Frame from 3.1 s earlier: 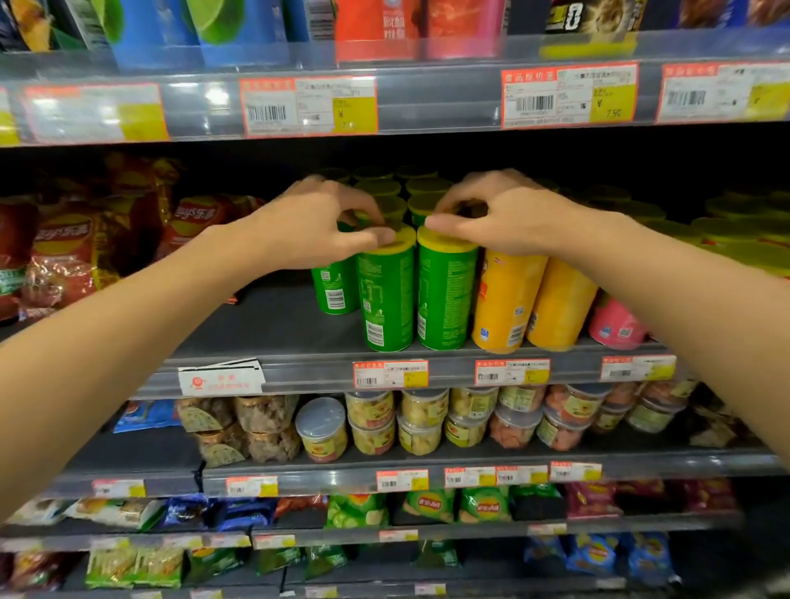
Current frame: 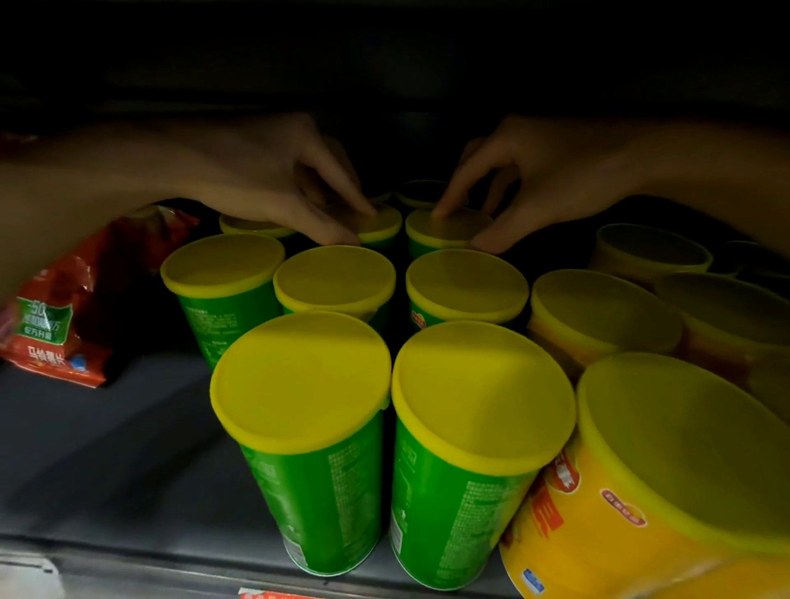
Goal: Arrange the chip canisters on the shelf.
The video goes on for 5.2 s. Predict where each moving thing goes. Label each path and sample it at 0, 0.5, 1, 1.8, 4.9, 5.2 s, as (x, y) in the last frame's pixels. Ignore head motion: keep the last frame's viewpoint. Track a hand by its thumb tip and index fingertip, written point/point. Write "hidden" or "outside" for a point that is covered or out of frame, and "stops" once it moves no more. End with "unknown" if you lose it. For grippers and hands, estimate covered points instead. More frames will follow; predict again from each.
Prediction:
tall green chip canister: (257, 230) (257, 230) (257, 230) (257, 230) (234, 283) (226, 282)

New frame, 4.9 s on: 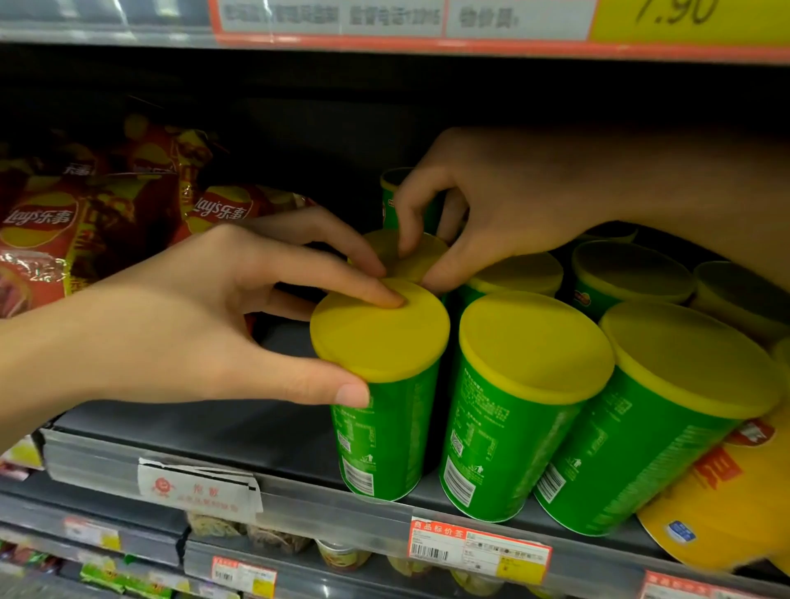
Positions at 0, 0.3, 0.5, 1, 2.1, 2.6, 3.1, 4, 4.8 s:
tall green chip canister: (512, 401) (512, 401) (512, 401) (512, 401) (512, 401) (512, 401) (512, 401) (500, 440) (500, 434)
tall green chip canister: hidden hidden (380, 386) (380, 386) (380, 386) (380, 386) (380, 386) (380, 407) (383, 410)
tall green chip canister: (397, 198) (397, 198) (397, 198) (412, 203) (400, 208) (402, 213) stops
right hand: (410, 245)/(406, 224) (409, 245)/(404, 224) (409, 239)/(404, 218) (436, 200)/(426, 183) (416, 215)/(405, 194) unknown

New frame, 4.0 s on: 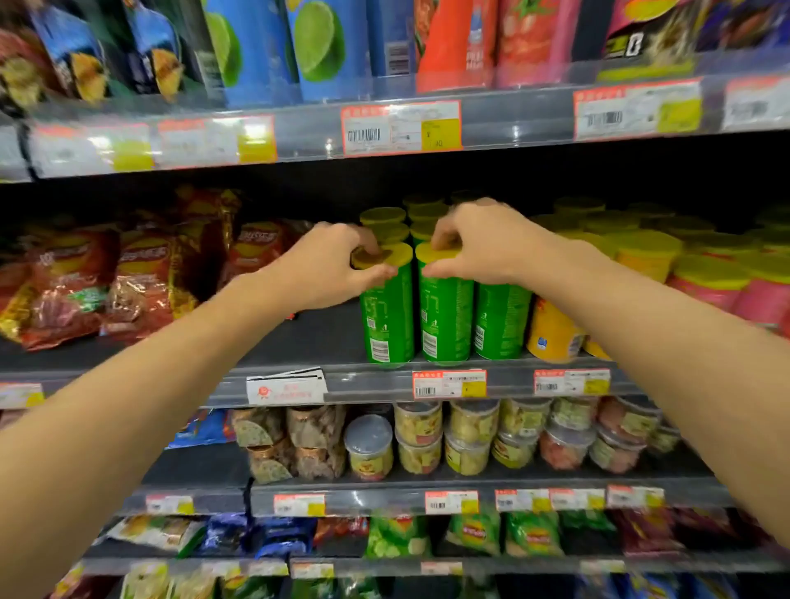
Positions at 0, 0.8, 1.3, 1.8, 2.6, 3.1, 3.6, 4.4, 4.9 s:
left hand: (394, 268)/(377, 256) (381, 274)/(382, 244) (389, 280)/(384, 249) (397, 282)/(386, 248) (396, 282)/(388, 253) (397, 284)/(389, 247) (400, 282)/(387, 252) (419, 271)/(395, 237) (445, 278)/(444, 250)
right hand: (418, 273)/(431, 247) (460, 271)/(438, 234) (449, 286)/(444, 249) (443, 287)/(445, 241) (448, 290)/(448, 248) (449, 288)/(447, 250) (440, 287)/(448, 247) (481, 246)/(476, 206) (523, 267)/(508, 231)

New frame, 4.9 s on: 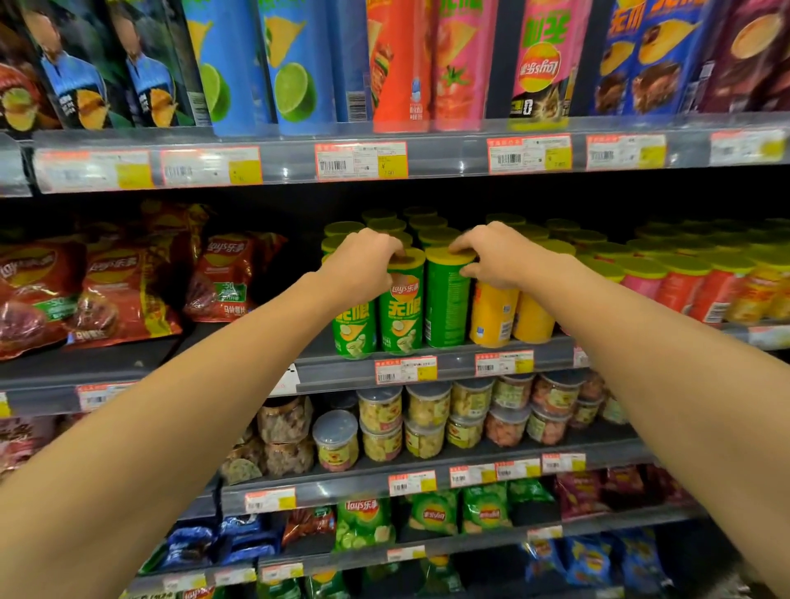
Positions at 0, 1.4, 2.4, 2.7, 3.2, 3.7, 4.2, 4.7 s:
tall yellow chip canister: (494, 306) (494, 306) (494, 306) (494, 306) (514, 293) stops
tall yellow chip canister: (536, 311) (536, 311) (536, 311) (543, 293) stops
left hand: (400, 278)/(399, 256) (409, 278)/(396, 257) (437, 255)/(424, 222) (499, 259)/(497, 233) (502, 266)/(500, 246) (515, 271)/(499, 243) (519, 270)/(503, 242) (507, 265)/(501, 239)
right hand: (461, 269)/(449, 240) (450, 283)/(446, 247) (520, 236)/(506, 221) (560, 257)/(539, 231) (557, 263)/(540, 238) (560, 261)/(538, 237) (558, 266)/(542, 241) (548, 267)/(539, 240)

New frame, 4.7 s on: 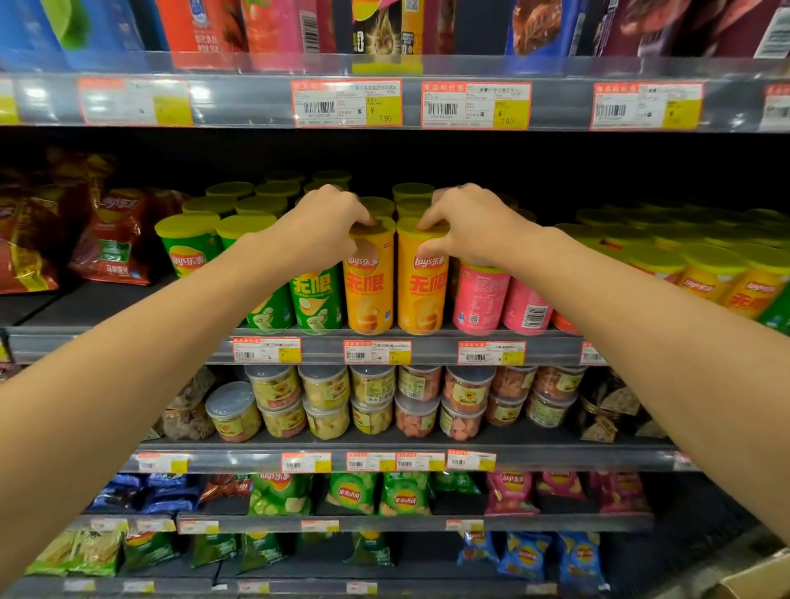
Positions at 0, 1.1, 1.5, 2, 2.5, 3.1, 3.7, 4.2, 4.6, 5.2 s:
tall yellow chip canister: (422, 278) (441, 283) stops
short pink chip canister: (480, 296) (480, 296) (485, 292) (488, 292) (491, 291) (488, 292) (482, 274) stops
short pink chip canister: (528, 305) (528, 305) (537, 289) (542, 290) (545, 290) (541, 291) (539, 305) stops
short red chip canister: (567, 320) (567, 320) (567, 320) (567, 320) (567, 320) (567, 320) (567, 320) (587, 292) (591, 292) (598, 292)
short red chip canister: (636, 300) (636, 300) (636, 300) (636, 300) (636, 300) (636, 300) (636, 300) (646, 291) (653, 292) (658, 291)
left hand: (366, 242)/(371, 212) (496, 256)/(489, 240) (474, 266)/(495, 245) (490, 278)/(498, 248) (498, 278)/(501, 243) (501, 274)/(495, 244) (592, 264)/(578, 241) (610, 275)/(606, 252) (595, 278)/(608, 252) (606, 275)/(605, 247)
right hand: (412, 248)/(416, 216) (548, 256)/(534, 236) (557, 277)/(540, 251) (546, 278)/(541, 259) (547, 279)/(540, 258) (546, 275)/(534, 246) (665, 250)/(633, 232) (644, 276)/(639, 242) (660, 273)/(645, 238) (662, 272)/(644, 240)

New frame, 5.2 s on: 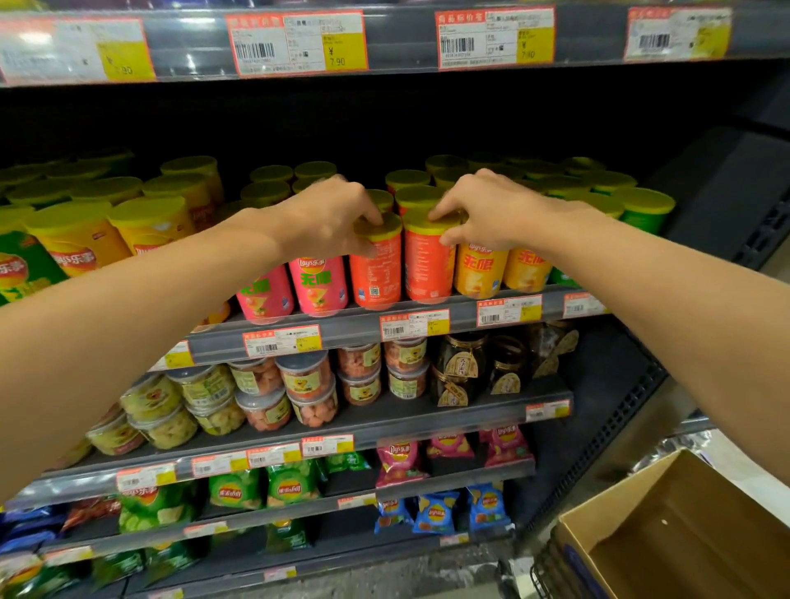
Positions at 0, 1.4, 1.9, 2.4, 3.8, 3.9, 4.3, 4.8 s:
short red chip canister: (377, 264) (367, 267) (410, 249) stops
short red chip canister: (430, 257) (422, 257) (463, 238) stops
short green chip canister: (592, 212) (592, 212) (592, 212) (592, 212) (598, 241) stops
short green chip canister: (642, 211) (642, 211) (642, 211) (642, 211) (665, 235) stops
left hand: (377, 245)/(382, 213) (394, 237)/(375, 219) (502, 234)/(481, 214) (509, 230)/(499, 213) (589, 227)/(598, 199) (592, 225)/(596, 199) (603, 223)/(592, 202) (600, 224)/(583, 205)
right hand: (439, 235)/(427, 202) (434, 246)/(431, 214) (509, 209)/(516, 190) (533, 231)/(531, 194) (677, 202)/(660, 191) (658, 212)/(654, 191) (661, 215)/(652, 193) (648, 225)/(645, 194)

